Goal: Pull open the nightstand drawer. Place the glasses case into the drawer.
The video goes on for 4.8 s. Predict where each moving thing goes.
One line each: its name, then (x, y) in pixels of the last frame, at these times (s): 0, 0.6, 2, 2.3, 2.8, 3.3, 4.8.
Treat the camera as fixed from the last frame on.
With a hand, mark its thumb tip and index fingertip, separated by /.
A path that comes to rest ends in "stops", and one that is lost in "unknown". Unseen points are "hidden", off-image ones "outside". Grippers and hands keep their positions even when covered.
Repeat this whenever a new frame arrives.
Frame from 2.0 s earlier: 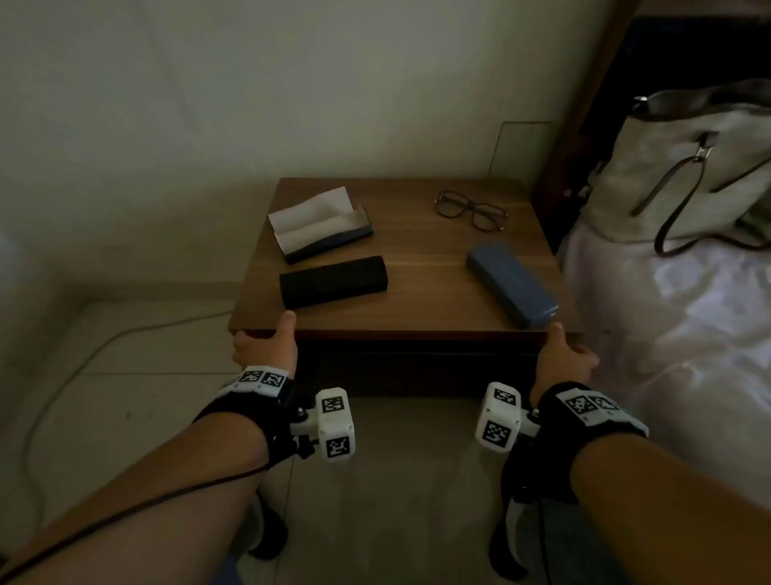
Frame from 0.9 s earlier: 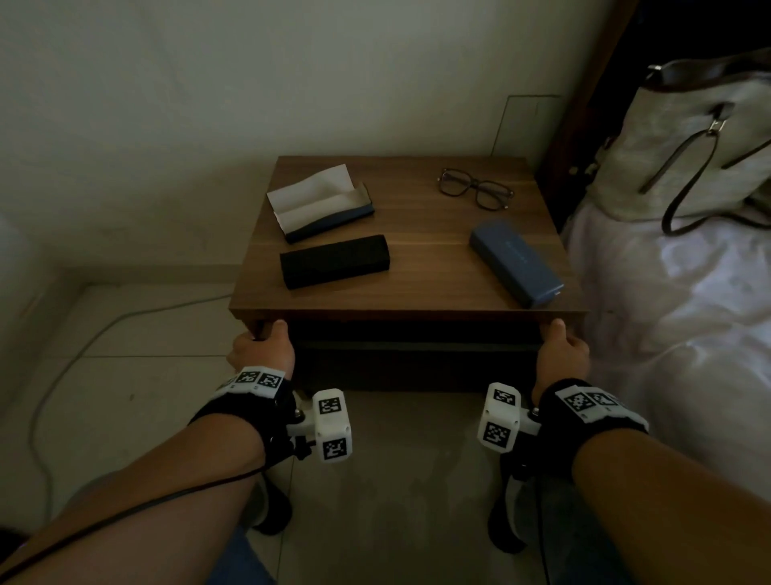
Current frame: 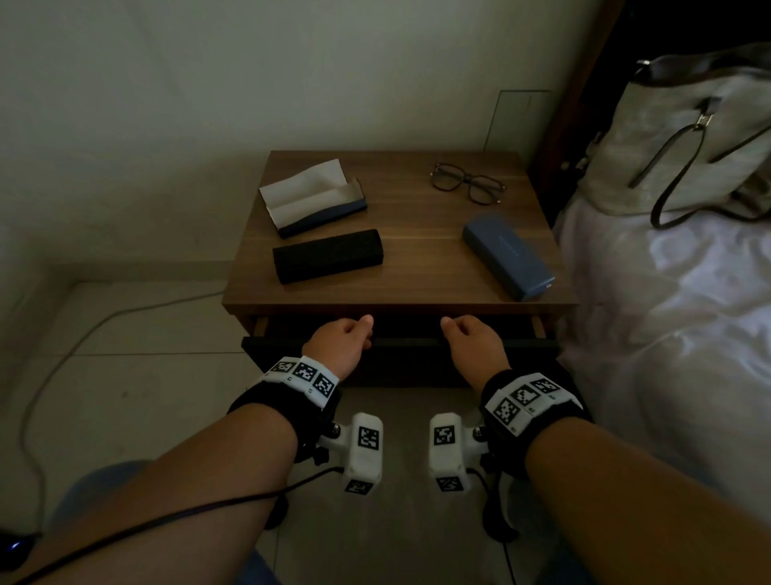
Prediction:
wooden drawer with black front: (402, 337) (402, 357) (411, 373) stops
blue glasses case: (507, 256) (507, 256) (507, 256) (507, 256) (507, 253) (501, 257) (415, 344)
left hand: (367, 312)/(372, 333) (371, 348)/(368, 361) (374, 344)/(377, 349) (406, 289)/(410, 287) (427, 286)/(431, 286) (418, 293)/(423, 293) (378, 337)/(372, 340)
right hand: (446, 315)/(444, 327) (449, 353)/(446, 360) (486, 334)/(495, 327) (510, 289)/(552, 272) (508, 284)/(548, 267) (502, 277)/(530, 275) (451, 350)/(454, 346)

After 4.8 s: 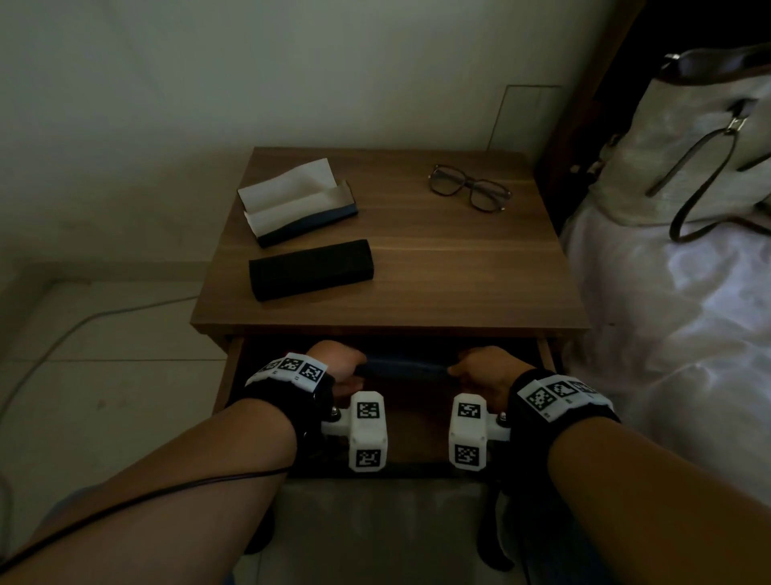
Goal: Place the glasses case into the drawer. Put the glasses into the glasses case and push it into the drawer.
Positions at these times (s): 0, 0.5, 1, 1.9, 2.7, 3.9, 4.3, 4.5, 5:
dark-framed eyeglasses: (469, 187) (469, 187) (469, 187) (469, 187) (469, 187) (469, 187) (464, 185) (464, 188) (452, 216)
dark folding glasses case with pale lining: (299, 204) (299, 204) (299, 204) (299, 204) (299, 204) (299, 204) (310, 194) (310, 189) (315, 183)
left hand: (367, 360)/(361, 361) (375, 349)/(368, 360) (370, 354)/(366, 363) (380, 348)/(381, 356) (313, 270)/(313, 262) unknown

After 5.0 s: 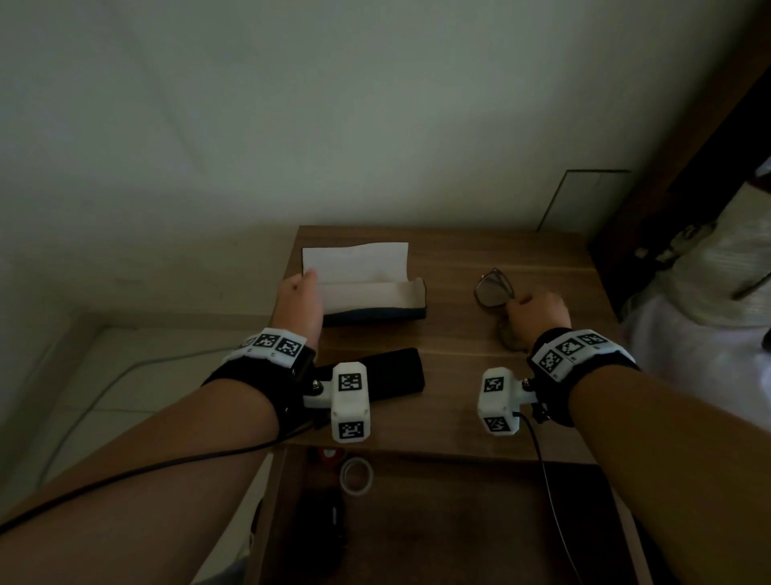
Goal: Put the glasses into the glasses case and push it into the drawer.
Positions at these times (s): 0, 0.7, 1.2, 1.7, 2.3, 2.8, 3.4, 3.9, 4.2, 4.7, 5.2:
dark-framed eyeglasses: (504, 306) (494, 282) (457, 375) (460, 453) (456, 494) (447, 466) (467, 433) (481, 448) hidden hidden hidden
dark folding glasses case with pale lining: (364, 287) (412, 356) (448, 436) (451, 480) (473, 514) (455, 502) (473, 469) (498, 499) (511, 510) (512, 516) (488, 517)
left hand: (312, 270)/(318, 284) (357, 326)/(355, 334) (385, 385)/(377, 388) (379, 423)/(407, 430) (389, 452)/(420, 458) (379, 451)/(398, 442) (393, 463)/(397, 435) (417, 460)/(415, 444) (454, 501)/(438, 460) (476, 545)/(448, 477) (416, 500)/(409, 468)
right hand: (513, 303)/(516, 316) (507, 287)/(508, 286) (471, 388)/(479, 403) (478, 484)/(477, 484) (484, 531)/(476, 517) (536, 493)/(568, 424) (512, 496)/(501, 455) (528, 502)/(526, 454) (546, 492)/(527, 458) (537, 498)/(538, 460) (560, 497)/(576, 464)

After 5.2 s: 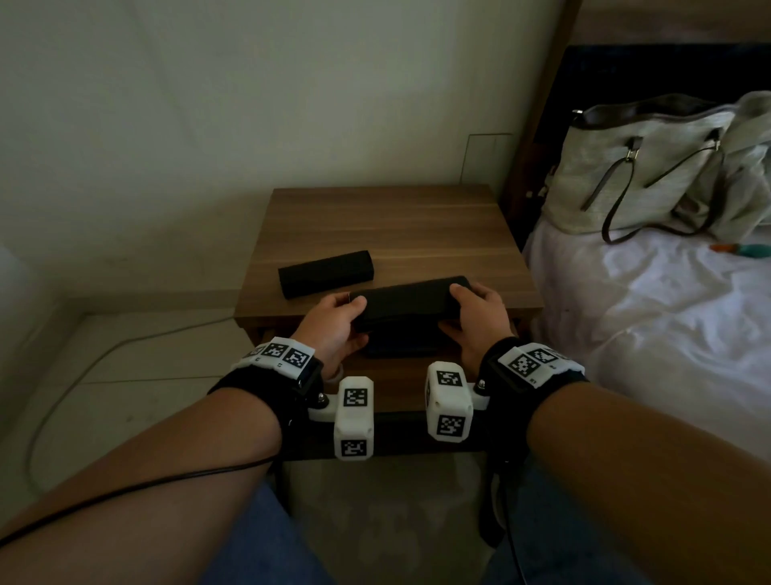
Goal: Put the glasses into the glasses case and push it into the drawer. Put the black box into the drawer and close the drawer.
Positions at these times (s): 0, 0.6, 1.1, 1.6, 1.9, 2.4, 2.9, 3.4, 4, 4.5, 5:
dark folding glasses case with pale lining: (410, 304) (403, 360) (401, 364) (400, 373) (401, 374) (399, 370) (391, 373) stops
long black box: (326, 274) (326, 274) (326, 274) (326, 274) (326, 274) (326, 274) (326, 274) (327, 270) (325, 271) (358, 284) (384, 330)
left hand: (364, 296)/(361, 293) (367, 345)/(363, 348) (365, 345)/(366, 355) (366, 352)/(368, 361) (368, 354)/(369, 366) (372, 341)/(374, 356) (349, 308)/(361, 320) (291, 266)/(299, 268) (286, 274)/(295, 279) (316, 272)/(310, 278) (346, 306)/(339, 326)
right hand: (450, 286)/(465, 280) (436, 347)/(441, 348) (431, 349)/(431, 356) (426, 353)/(424, 358) (425, 352)/(424, 360) (420, 349)/(426, 358) (384, 304)/(376, 316) (379, 272)/(382, 259) (358, 271)/(366, 266) (396, 273)/(403, 280) (419, 308)/(423, 325)

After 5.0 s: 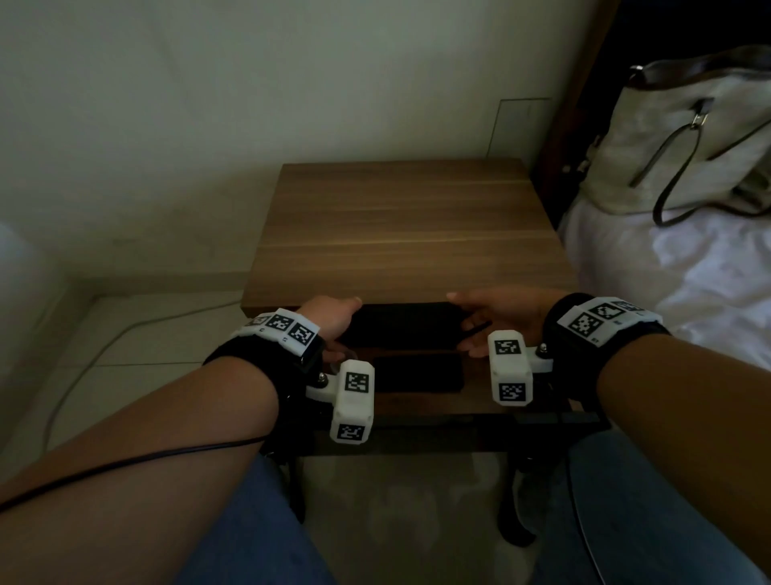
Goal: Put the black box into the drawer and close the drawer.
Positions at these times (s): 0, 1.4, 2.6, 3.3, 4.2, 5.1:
wooden drawer with black front: (412, 391) (412, 391) (412, 391) (420, 380) (415, 348) (412, 322)
long black box: (406, 326) (425, 393) (426, 399) (426, 399) hidden hidden
left hand: (362, 298)/(355, 319) (396, 362)/(384, 385) (401, 342)/(399, 368) (419, 388)/(413, 425) (406, 346)/(401, 369) (377, 292)/(373, 324)
right hand: (446, 302)/(449, 320) (450, 368)/(446, 385) (459, 344)/(458, 369) (443, 384)/(448, 419) (438, 343)/(438, 367) (455, 294)/(450, 324)

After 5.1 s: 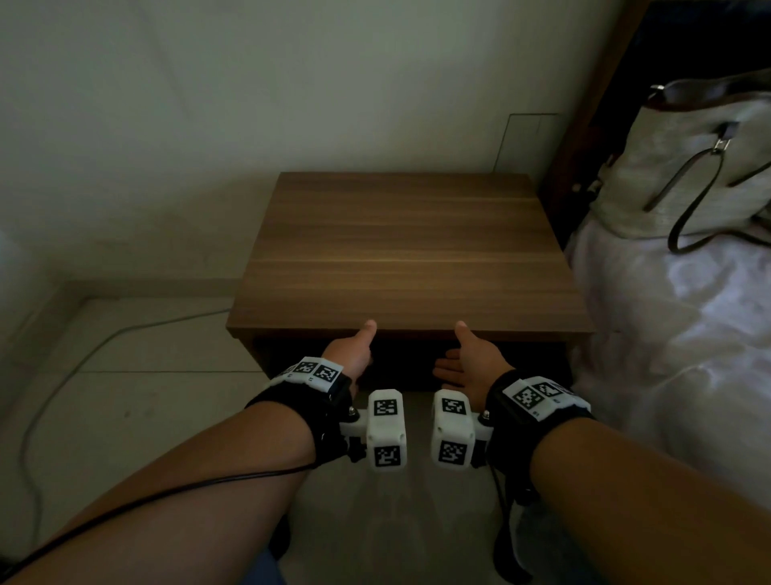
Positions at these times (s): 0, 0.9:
left hand: (373, 317)/(368, 348) (387, 328)/(381, 341)

